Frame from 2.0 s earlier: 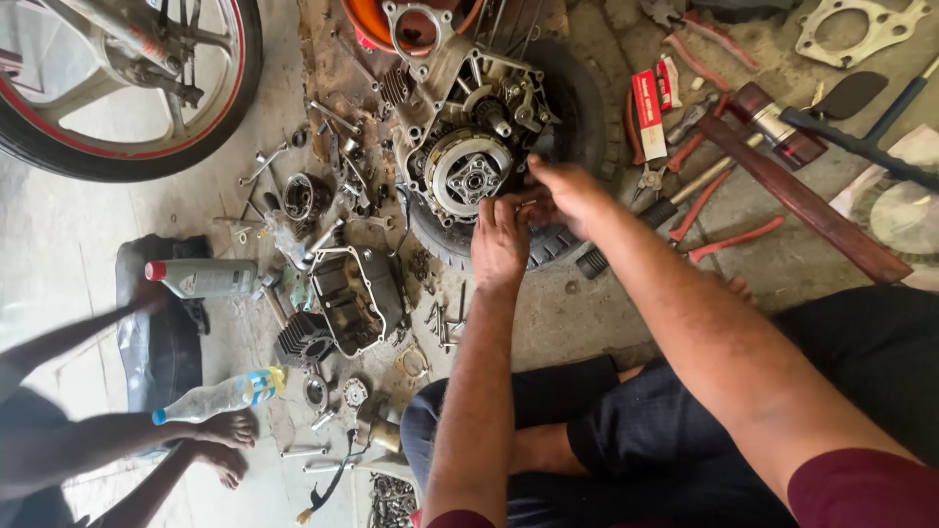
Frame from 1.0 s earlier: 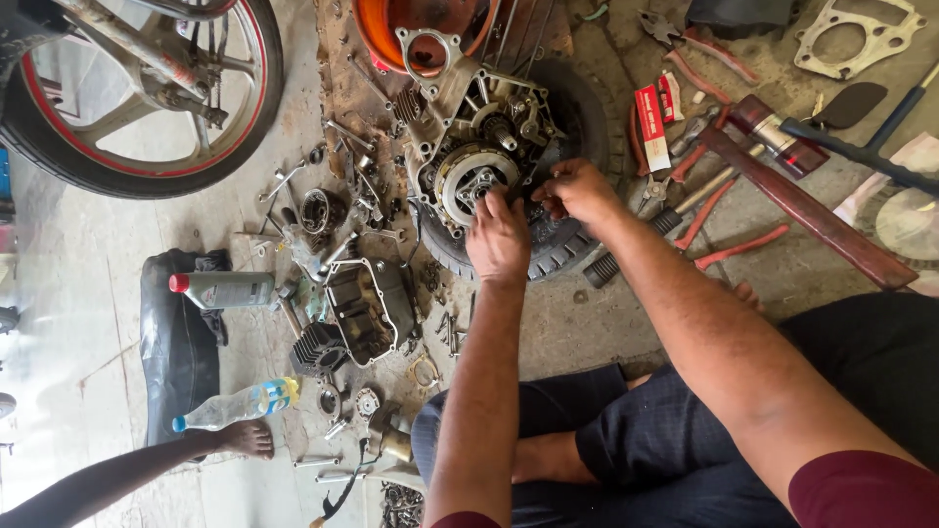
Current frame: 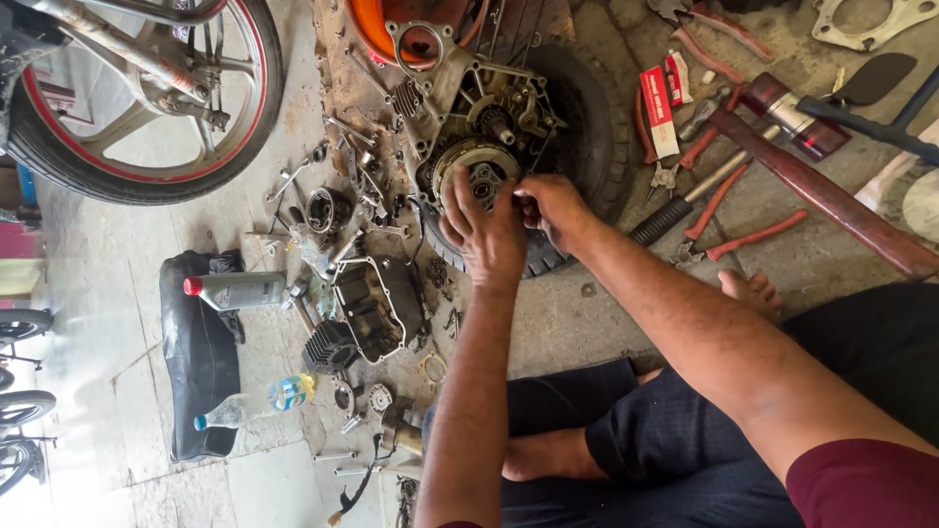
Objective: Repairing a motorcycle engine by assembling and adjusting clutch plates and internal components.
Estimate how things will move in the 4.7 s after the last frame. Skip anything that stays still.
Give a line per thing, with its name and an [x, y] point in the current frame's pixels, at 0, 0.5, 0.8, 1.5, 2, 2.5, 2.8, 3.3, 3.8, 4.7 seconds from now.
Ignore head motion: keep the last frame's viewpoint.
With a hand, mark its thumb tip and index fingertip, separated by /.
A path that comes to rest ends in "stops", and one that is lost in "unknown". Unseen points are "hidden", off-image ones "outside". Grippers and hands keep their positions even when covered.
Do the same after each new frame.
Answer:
right hand: [519, 185]/[520, 196] [522, 183]/[514, 192] [526, 182]/[521, 192] [528, 156]/[534, 151] [533, 162]/[535, 154] [528, 163]/[530, 154] [527, 162]/[528, 154] [527, 157]/[529, 157] [528, 160]/[529, 148] [525, 158]/[526, 147]

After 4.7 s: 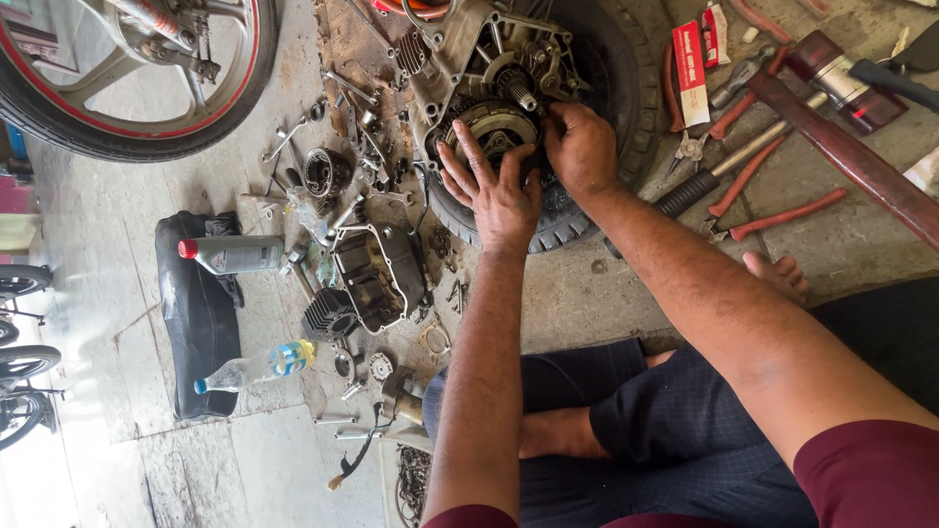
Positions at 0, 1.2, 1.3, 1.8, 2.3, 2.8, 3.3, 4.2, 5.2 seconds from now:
right hand: [548, 117]/[550, 106] [547, 119]/[553, 127] [547, 118]/[554, 124] [548, 119]/[551, 117] [552, 120]/[554, 109] [552, 121]/[556, 109] [548, 118]/[554, 110] [541, 118]/[547, 111] [541, 119]/[546, 117]

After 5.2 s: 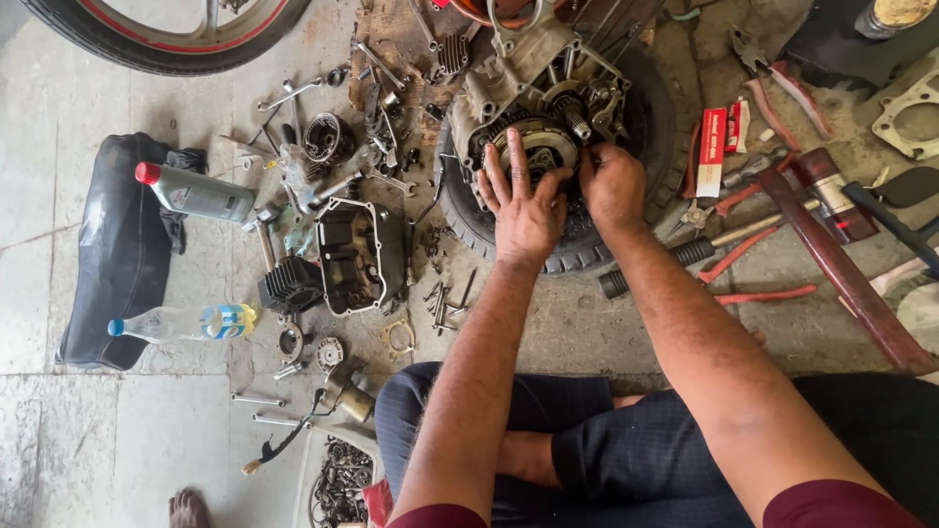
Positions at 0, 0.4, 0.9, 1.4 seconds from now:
left hand: [557, 198]/[566, 171] [560, 196]/[568, 170] [561, 197]/[571, 167] [536, 192]/[509, 128]
right hand: [583, 151]/[587, 151] [586, 148]/[589, 152] [589, 146]/[592, 150] [580, 182]/[586, 185]

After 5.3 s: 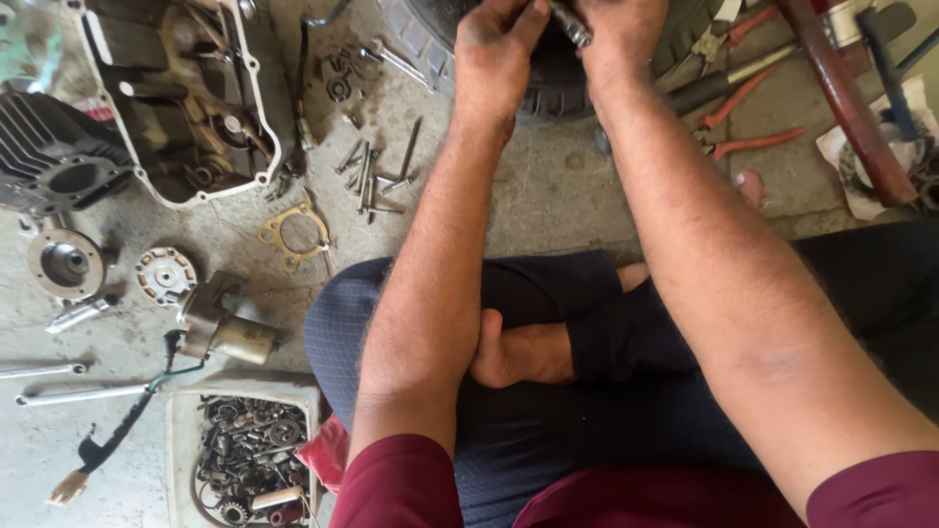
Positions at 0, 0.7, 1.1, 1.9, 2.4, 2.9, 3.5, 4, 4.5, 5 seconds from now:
left hand: [542, 2]/outside [534, 13]/outside [535, 10]/outside [536, 10]/outside [535, 13]/outside [530, 15]/outside [521, 10]/outside [517, 4]/outside [515, 7]/outside [519, 12]/outside
right hand: outside [576, 4]/outside outside outside/[565, 6] [570, 8]/outside [565, 2]/outside outside outside outside outside

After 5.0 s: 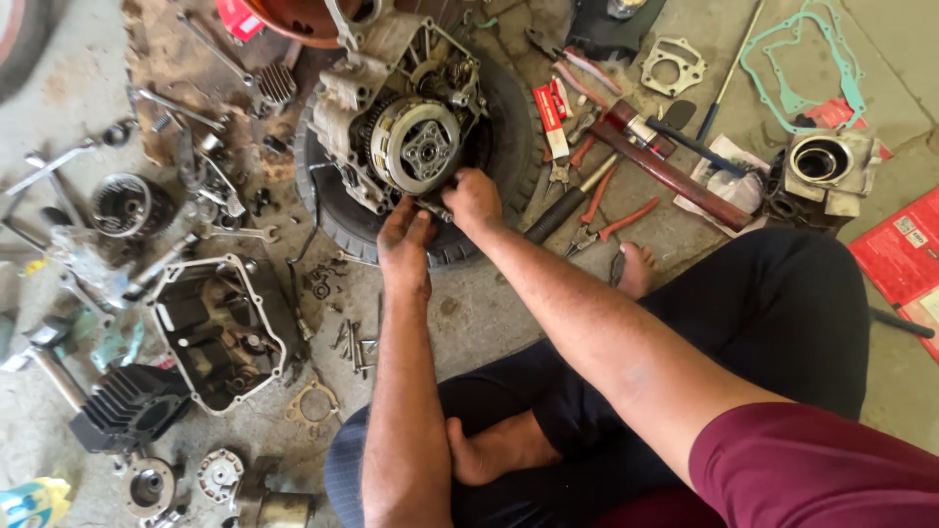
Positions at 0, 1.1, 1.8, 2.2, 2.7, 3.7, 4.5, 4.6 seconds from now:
blue T-handle socket wrench: [710, 117] [670, 98] [686, 192] [555, 285] [530, 287] [542, 269] [562, 244] [557, 248]
left hand: [423, 213]/[409, 196] [336, 360]/[308, 336] [390, 205]/[382, 194] [410, 200]/[413, 195] [411, 203]/[414, 193] [408, 206]/[430, 194] [534, 200]/[530, 192] [529, 203]/[524, 192]
right hand: [445, 189]/[449, 185] [658, 116]/[689, 85] [735, 221]/[730, 194] [593, 318]/[580, 280] [576, 314]/[563, 280] [576, 295]/[566, 276] [712, 240]/[689, 286] [719, 236]/[688, 295]

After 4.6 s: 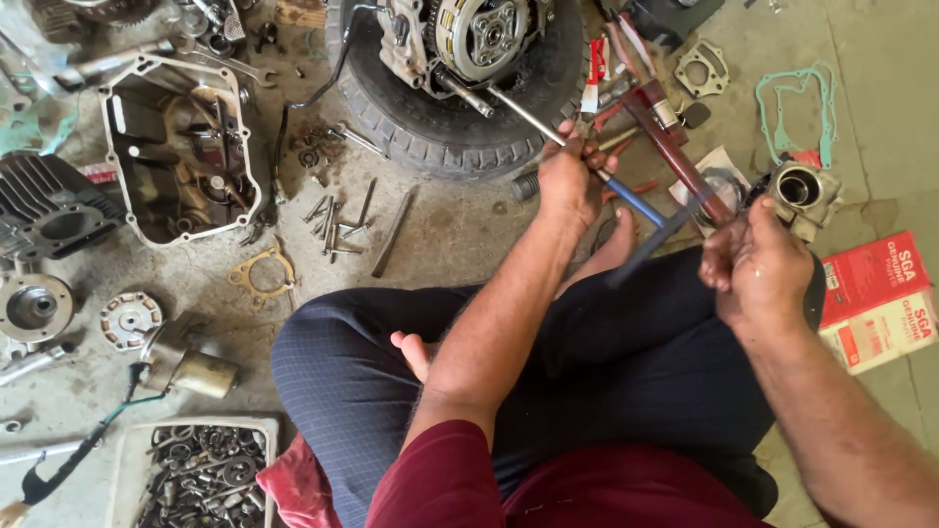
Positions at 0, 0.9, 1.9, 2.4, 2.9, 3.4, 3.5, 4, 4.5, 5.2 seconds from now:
blue T-handle socket wrench: [607, 179] [601, 188] [609, 182] [607, 178] [604, 179] [607, 182] [606, 182] [603, 188] [611, 184] [591, 198]
left hand: [578, 134]/[574, 123] [567, 128]/[561, 121] [561, 125]/[556, 113] [553, 125]/[548, 112] [546, 121]/[543, 109] [545, 123]/[536, 106] [543, 120]/[526, 101] [529, 113]/[485, 88] [529, 113]/[485, 89] [513, 122]/[477, 94]
right hand: [769, 198]/[721, 248] [693, 242]/[699, 235] [648, 242]/[678, 230] [682, 220]/[691, 194] [696, 214]/[676, 250] [670, 242]/[703, 195] [665, 248]/[710, 189] [673, 233]/[676, 193] [667, 242]/[670, 255] [615, 234]/[619, 197]

